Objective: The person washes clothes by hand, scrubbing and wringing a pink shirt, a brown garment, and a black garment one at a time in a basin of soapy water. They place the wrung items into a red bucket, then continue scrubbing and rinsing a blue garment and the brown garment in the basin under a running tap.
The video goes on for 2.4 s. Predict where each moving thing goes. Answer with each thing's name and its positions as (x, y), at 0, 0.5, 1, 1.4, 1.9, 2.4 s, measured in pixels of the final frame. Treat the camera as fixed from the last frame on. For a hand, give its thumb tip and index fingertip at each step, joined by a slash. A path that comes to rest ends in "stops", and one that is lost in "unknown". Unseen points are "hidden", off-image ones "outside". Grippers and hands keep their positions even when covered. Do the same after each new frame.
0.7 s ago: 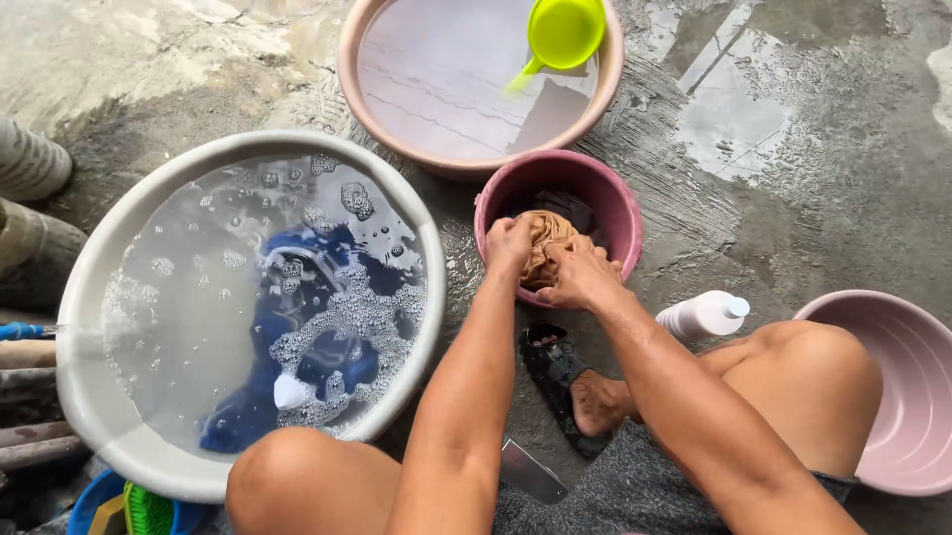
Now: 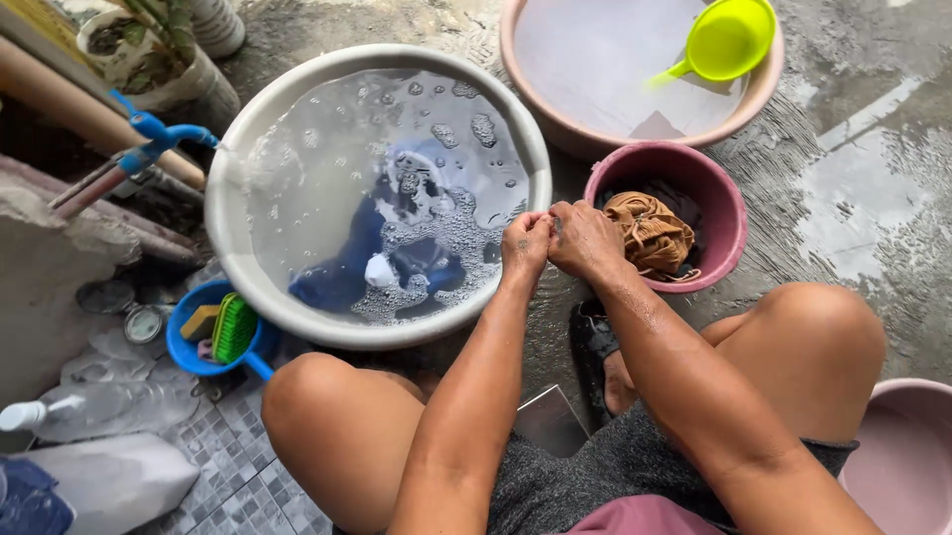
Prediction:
black garment: hidden hidden (449, 207) (447, 209) (437, 243) (426, 182)
left hand: (549, 217)/(553, 220) (448, 234)/(450, 238) (457, 214)/(461, 211) (421, 221)/(434, 220) (413, 229)/(426, 234) (429, 182)/(435, 181)
right hand: (551, 233)/(554, 216) (442, 247)/(449, 233) (460, 217)/(474, 164) (426, 216)/(431, 227) (437, 226)/(444, 226) (410, 141)/(410, 137)

